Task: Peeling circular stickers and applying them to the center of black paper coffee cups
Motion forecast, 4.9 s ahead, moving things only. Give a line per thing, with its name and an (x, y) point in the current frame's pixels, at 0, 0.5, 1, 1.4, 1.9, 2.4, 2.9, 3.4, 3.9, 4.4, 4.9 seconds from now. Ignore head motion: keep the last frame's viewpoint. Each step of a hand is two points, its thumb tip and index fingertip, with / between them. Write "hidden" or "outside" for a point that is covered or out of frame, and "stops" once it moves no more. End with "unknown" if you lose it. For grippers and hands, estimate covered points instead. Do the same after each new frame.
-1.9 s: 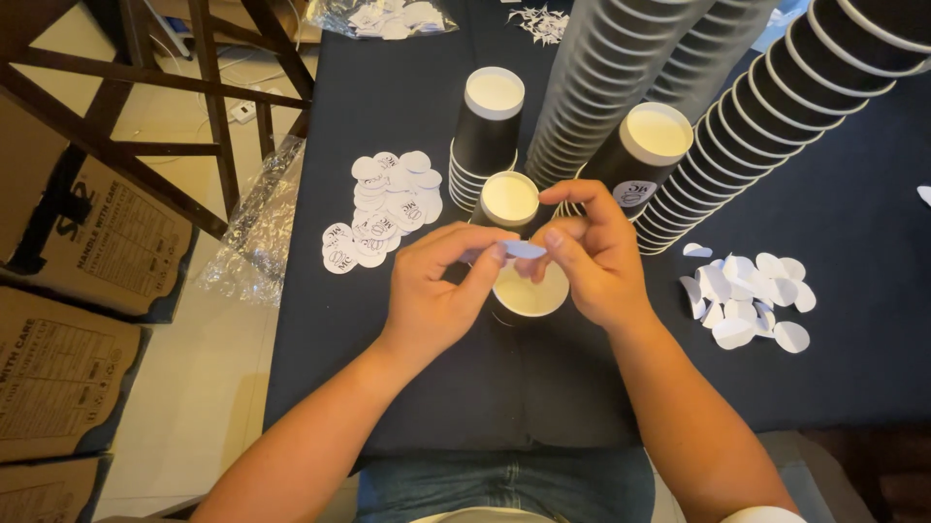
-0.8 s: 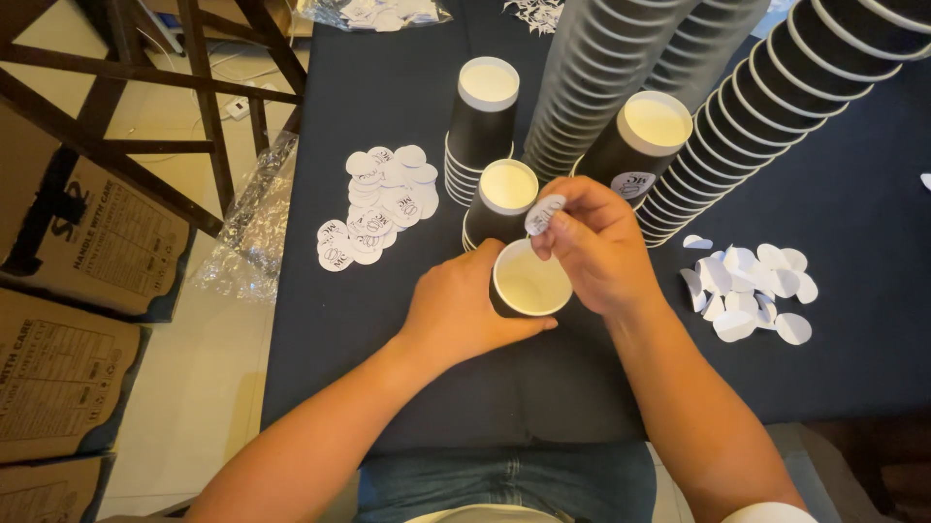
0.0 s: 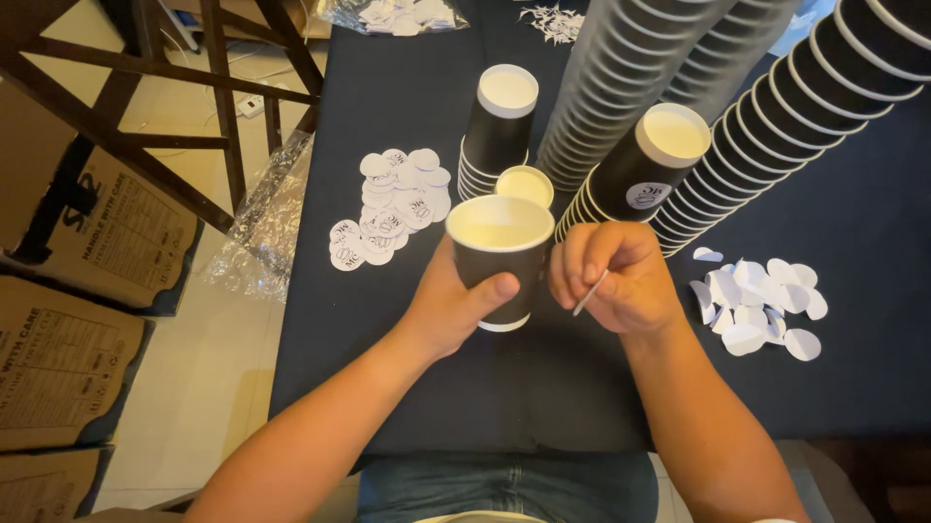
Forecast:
round white logo sticker: (589, 293) (555, 270) (532, 265) (522, 260) (520, 256) (521, 260) (524, 258) (520, 259) (518, 254) (513, 263) (501, 264)
black paper coffee cup: (500, 263) (503, 245) (501, 243) (503, 240) (500, 237) (497, 233) (502, 239) (504, 242) (496, 239) (503, 247) (493, 248)
white sticker backing paper: hidden hidden hidden hidden hidden hidden hidden hidden hidden (539, 258) (579, 263)
left hand: (517, 279)/(508, 209) (516, 271)/(508, 201) (488, 230)/(492, 196) (486, 220)/(497, 193) (500, 237)/(491, 189) (509, 228)/(476, 187) (540, 260)/(496, 197) (527, 239)/(507, 202) (514, 234)/(496, 195) (517, 250)/(509, 203) (460, 232)/(500, 196)
right hand: (596, 288)/(592, 282) (563, 265)/(567, 262) (539, 259)/(548, 252) (532, 256)/(542, 242) (530, 252)/(539, 240) (528, 261)/(538, 257) (532, 253)/(543, 247) (529, 255)/(539, 245) (538, 259)/(542, 232) (545, 252)/(564, 230) (668, 274)/(647, 281)

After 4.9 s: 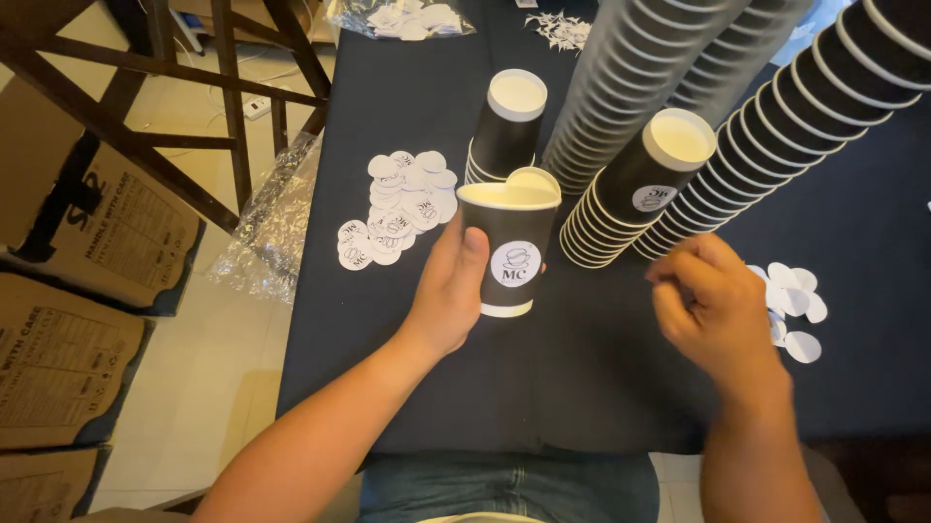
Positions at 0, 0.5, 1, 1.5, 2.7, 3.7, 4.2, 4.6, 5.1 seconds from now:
round white logo sticker: (515, 264) (544, 295) (540, 289) (675, 257) (646, 166) stops
black paper coffee cup: (508, 248) (540, 274) (529, 264) (634, 246) (676, 146) stops
black paper coffee cup: (534, 180) (534, 180) (534, 180) (534, 180) (565, 229) (557, 227) (530, 267) (500, 311) (511, 313)
short stack of black paper cups: hidden (492, 228) (492, 228) (492, 228) (525, 264) (528, 215) stops
white sticker backing paper: (589, 265) (632, 270) stops
left hand: (477, 232)/(514, 198) (519, 256)/(539, 214) (504, 264)/(512, 200) (563, 303)/(509, 227) (540, 300)/(518, 224) (475, 296)/(467, 200) (435, 231)/(435, 190) (434, 226)/(433, 188) (433, 224)/(433, 190)
right hand: (674, 279)/(654, 285) (545, 287)/(554, 226) (507, 310)/(557, 218) (699, 255)/(701, 178) (547, 232)/(589, 168) (540, 289)/(620, 226) (547, 320)/(580, 217) (523, 358)/(481, 284) (512, 379)/(473, 280)

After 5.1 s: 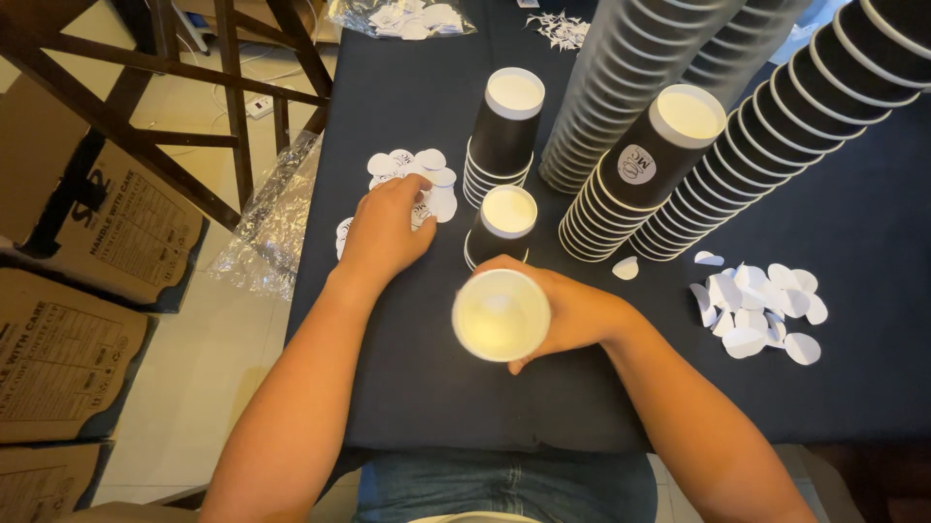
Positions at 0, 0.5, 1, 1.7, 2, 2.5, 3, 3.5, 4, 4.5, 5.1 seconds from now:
left hand: (428, 223)/(428, 190) (422, 211)/(425, 193) (453, 191)/(463, 181) (535, 260)/(530, 226) (537, 257)/(538, 228) (530, 252)/(530, 227) (531, 255)/(530, 229) (532, 257)/(532, 233) (533, 257)/(534, 234) (534, 255)/(535, 234) (523, 241)/(504, 241)
right hand: (505, 378)/(466, 279) (512, 379)/(466, 273) (631, 301)/(562, 217) (547, 252)/(580, 232) (536, 248)/(557, 249) (541, 251)/(549, 247) (540, 254)/(546, 247) (539, 259)/(546, 251) (539, 260)/(548, 253) (543, 258)/(547, 252) (546, 253)/(545, 250)

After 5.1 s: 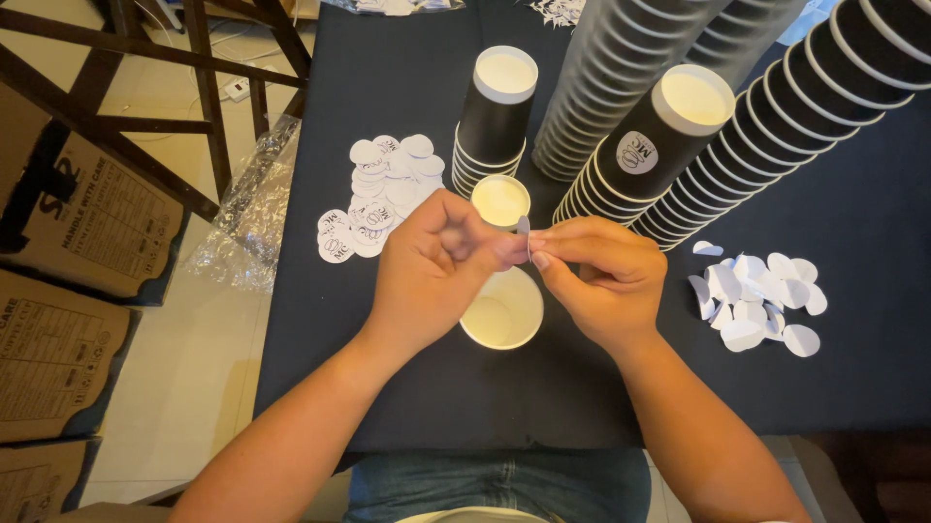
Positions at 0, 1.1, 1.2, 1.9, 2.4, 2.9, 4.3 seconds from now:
left hand: (511, 240)/(491, 240) (522, 262)/(514, 241) (525, 268)/(514, 241) (524, 265)/(513, 240) (523, 265)/(512, 240) (523, 259)/(515, 240) (522, 262)/(520, 241)

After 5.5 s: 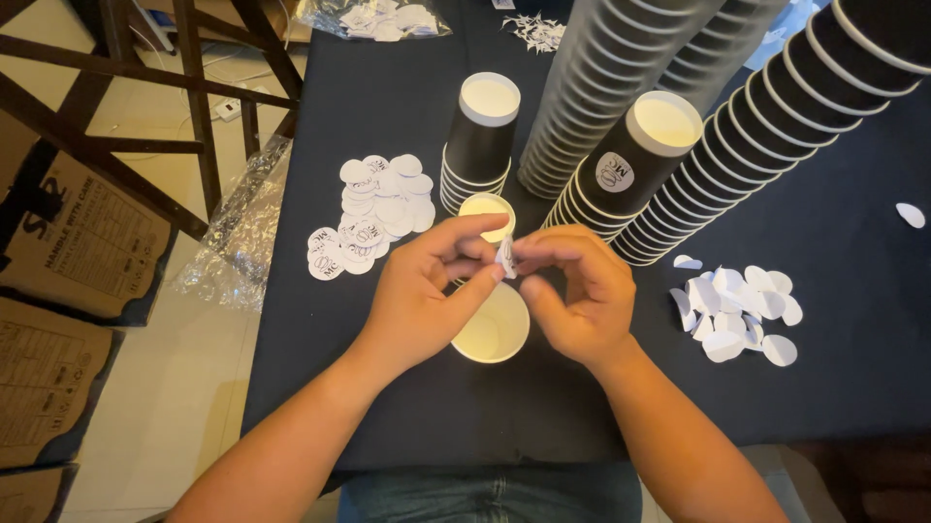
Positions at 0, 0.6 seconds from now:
left hand: (497, 271)/(503, 217) (510, 279)/(515, 244)

